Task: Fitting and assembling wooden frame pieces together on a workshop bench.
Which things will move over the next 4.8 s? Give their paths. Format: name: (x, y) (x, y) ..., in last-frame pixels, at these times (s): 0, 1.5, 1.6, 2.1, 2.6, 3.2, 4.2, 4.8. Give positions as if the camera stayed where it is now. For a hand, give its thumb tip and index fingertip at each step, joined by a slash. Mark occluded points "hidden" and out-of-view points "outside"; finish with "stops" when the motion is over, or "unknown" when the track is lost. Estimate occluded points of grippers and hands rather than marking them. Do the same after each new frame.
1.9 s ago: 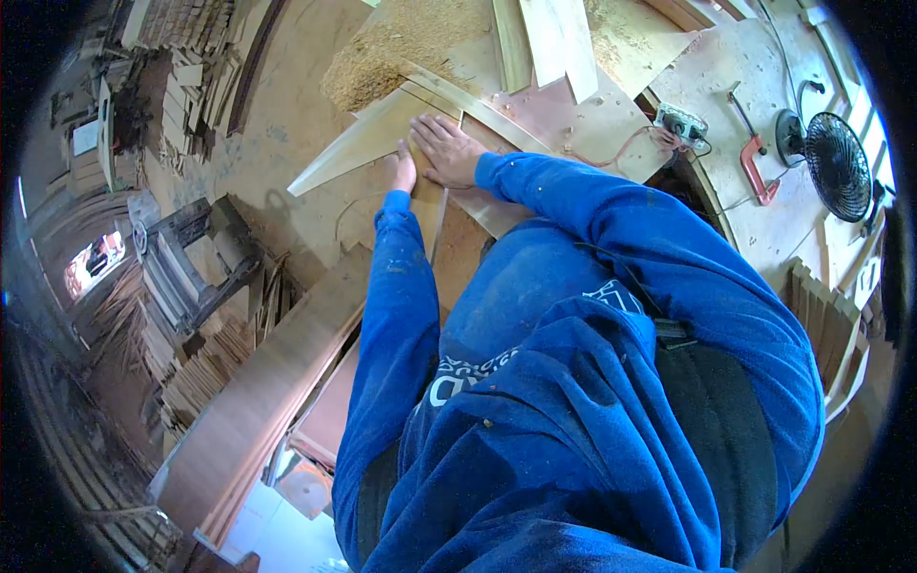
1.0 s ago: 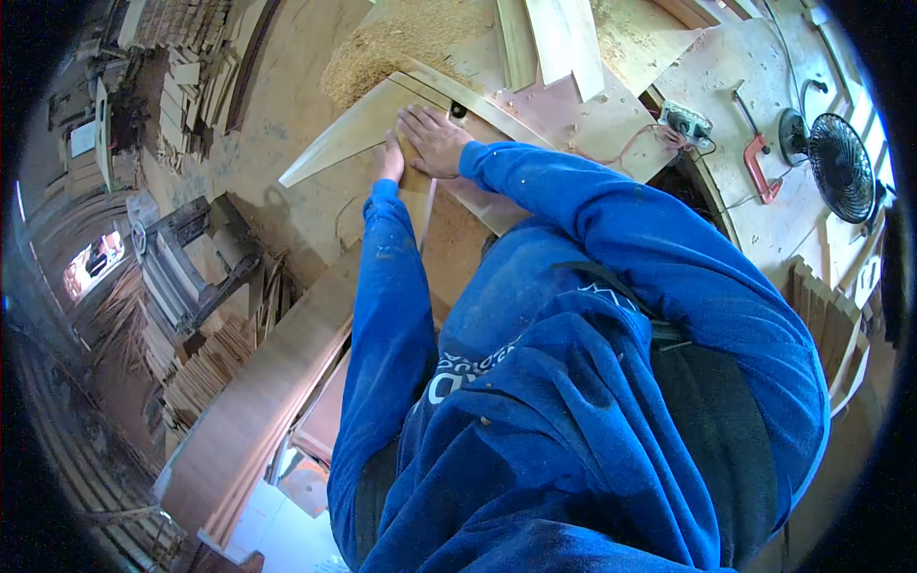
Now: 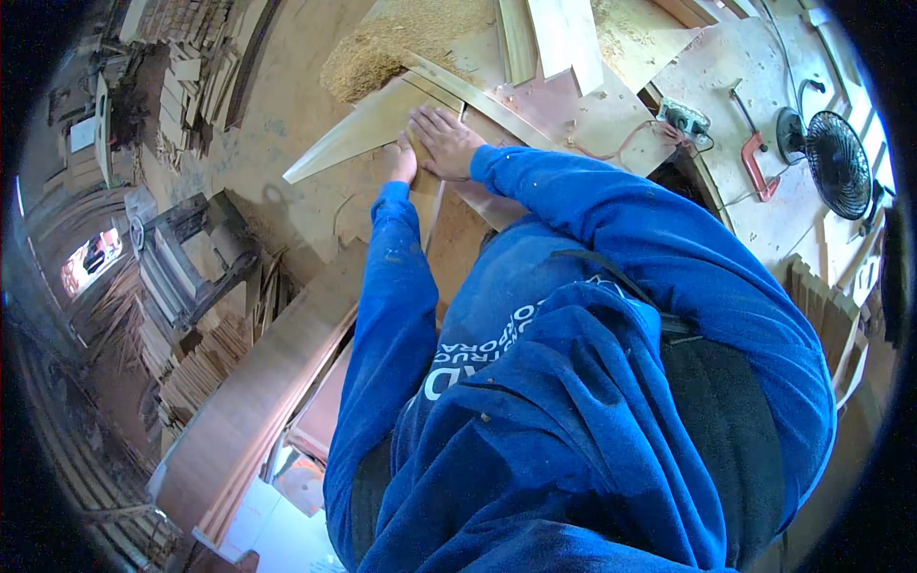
V-shaped wooden frame piece: (401, 125) (414, 137) (417, 137) (424, 143) (439, 147) (458, 199) (469, 354) (443, 262)
left hand: (396, 135)/(393, 136) (417, 142)/(407, 151) (419, 142)/(409, 153) (429, 146)/(413, 161) (443, 151)/(421, 165) (459, 206)/(458, 216) (456, 356)/(493, 347) (439, 308)/(392, 293)
right hand: (417, 168)/(403, 127) (443, 178)/(433, 135) (446, 178)/(435, 136) (454, 184)/(442, 141) (466, 189)/(457, 146) (525, 220)/(504, 196) (495, 289)/(452, 260) (507, 186)/(497, 174)

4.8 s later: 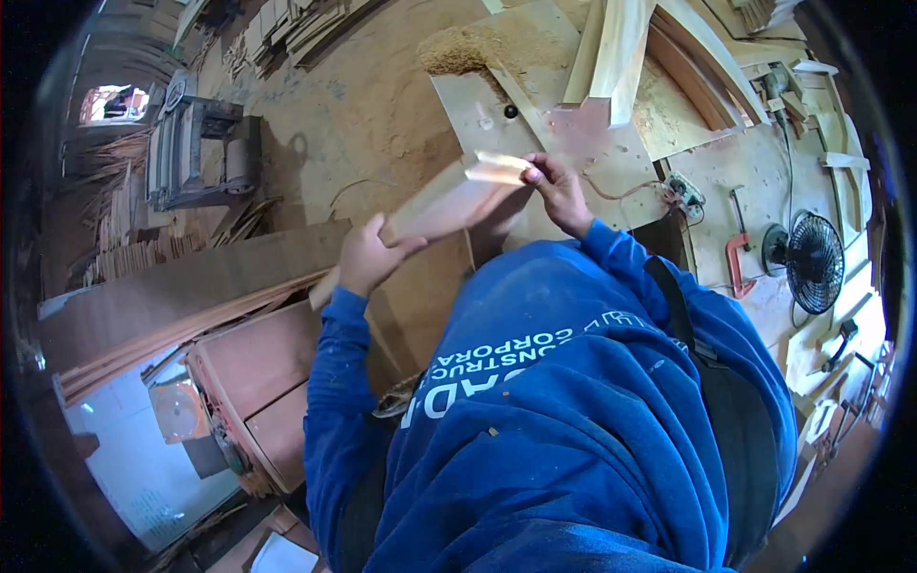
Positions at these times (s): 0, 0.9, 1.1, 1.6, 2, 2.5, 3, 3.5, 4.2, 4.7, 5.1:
V-shaped wooden frame piece: (447, 208) (480, 169) (477, 165) (475, 156) (468, 150) (463, 152) (462, 151) (462, 150) (462, 146) stops
left hand: (424, 243)/(387, 217) (468, 154)/(449, 141) (451, 165)/(435, 171) (465, 145)/(442, 165) (460, 143)/(451, 150) (452, 146)/(449, 154) (449, 144)/(453, 152) (450, 143)/(457, 150) (448, 140)/(455, 145) stops
right hand: (529, 172)/(524, 163) (484, 179)/(484, 151) (485, 179)/(484, 151) (485, 166)/(484, 146) (483, 160)/(488, 136) (481, 159)/(488, 136) (479, 159)/(485, 135) (476, 161)/(482, 135) (474, 159)/(482, 133) stops

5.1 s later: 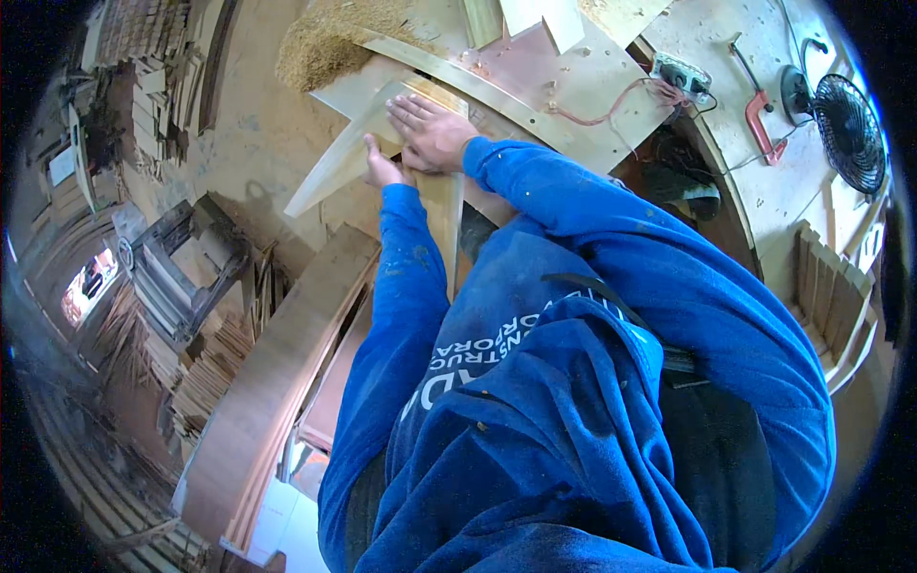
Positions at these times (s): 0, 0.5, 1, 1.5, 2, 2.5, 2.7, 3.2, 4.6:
V-shaped wooden frame piece: (387, 132) (383, 130) (382, 127) (377, 127) (376, 126) (372, 126) (372, 124) (373, 121) (365, 117)
left hand: (368, 133)/(379, 133) (365, 132)/(377, 133) (362, 131)/(373, 130) (359, 130)/(371, 129) (357, 128)/(369, 124) (354, 127)/(367, 122) (354, 125)/(366, 122) (352, 122)/(366, 123) (348, 119)/(359, 119)
right hand: (406, 148)/(393, 113) (403, 147)/(391, 110) (402, 148)/(389, 110) (396, 144)/(385, 109) (396, 147)/(381, 107) (393, 144)/(379, 107) (392, 144)/(379, 103) (388, 150)/(377, 102) (382, 143)/(370, 97)

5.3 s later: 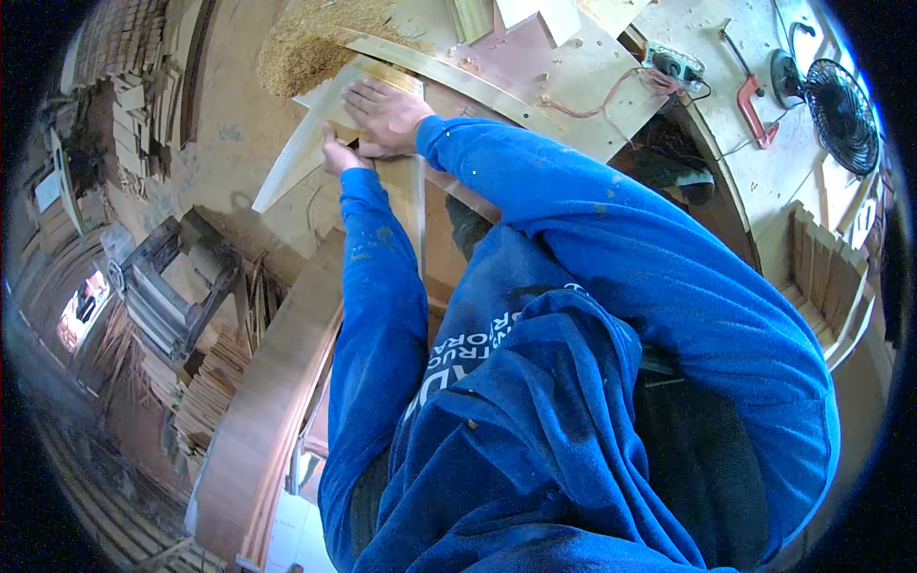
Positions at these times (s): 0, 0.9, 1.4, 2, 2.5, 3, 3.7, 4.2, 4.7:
right hand: (363, 143)/(346, 99) (357, 140)/(343, 97) (354, 142)/(340, 97) (352, 138)/(338, 94) (351, 135)/(336, 91) (349, 136)/(334, 90) (349, 133)/(335, 90) stops

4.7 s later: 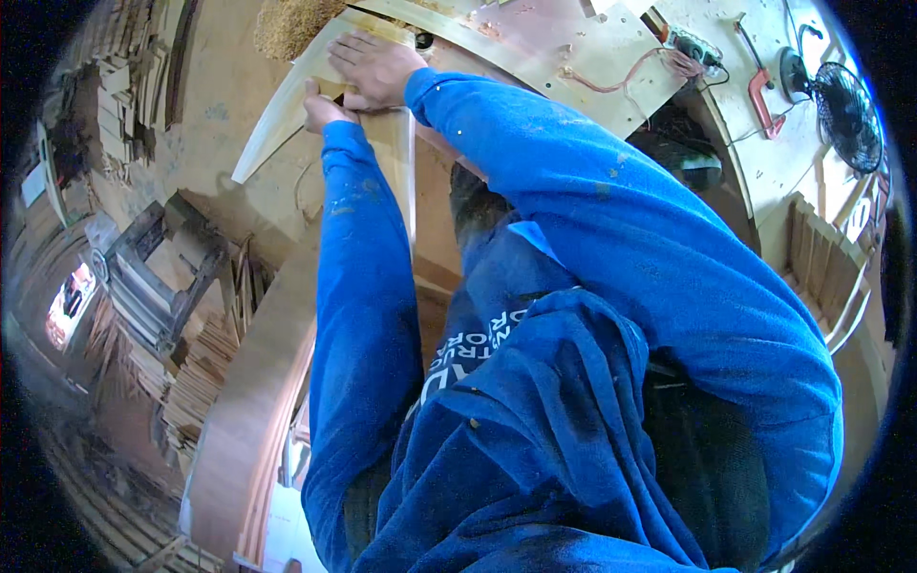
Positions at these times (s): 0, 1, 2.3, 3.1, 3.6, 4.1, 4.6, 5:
V-shaped wooden frame piece: (327, 77) (348, 109) (363, 191) (366, 169) (367, 178) (366, 187) (372, 195) (370, 205)
left hand: (311, 79)/(320, 82) (327, 111)/(343, 102) (325, 202)/(336, 188) (332, 177)/(344, 167) (335, 189)/(345, 185) (338, 202)/(348, 198) (342, 206)/(349, 199) (344, 213)/(351, 206)
right hand: (348, 94)/(333, 51) (369, 135)/(351, 100) (468, 128)/(460, 105) (540, 130)/(524, 113) (494, 98)/(485, 75) (482, 66)/(484, 53) (472, 74)/(459, 37) (476, 78)/(463, 37)

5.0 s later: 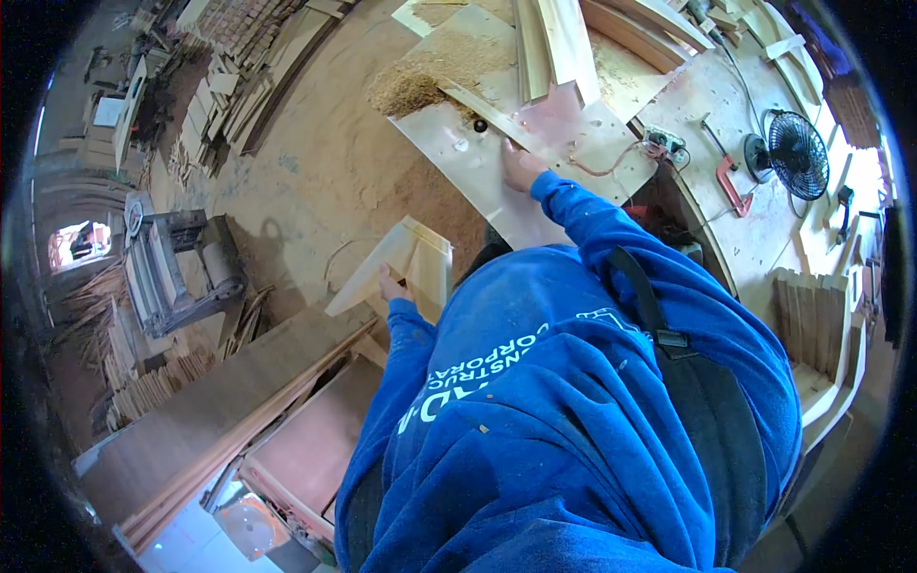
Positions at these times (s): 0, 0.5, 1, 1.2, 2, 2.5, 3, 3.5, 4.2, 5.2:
V-shaped wooden frame piece: (405, 262) (423, 240) (476, 220) (483, 214) (484, 193) (485, 194) (475, 191) (469, 181) (456, 174) (446, 171)
left hand: (383, 260)/(389, 260) (393, 231)/(405, 227) (452, 206)/(459, 206) (461, 202)/(462, 207) (461, 187)/(456, 197) (485, 192)/(465, 203) (487, 186)/(463, 197) (476, 177)/(458, 186) (468, 172)/(454, 179) (452, 176)/(447, 182)
right hand: (515, 170)/(512, 140) (542, 226)/(543, 225) (564, 247)/(569, 242) (575, 240)/(578, 235) (596, 211)/(596, 206) (593, 204)/(592, 200) (547, 230)/(556, 243) (504, 201)/(514, 216) (496, 194)/(506, 207) (487, 187)/(497, 201)

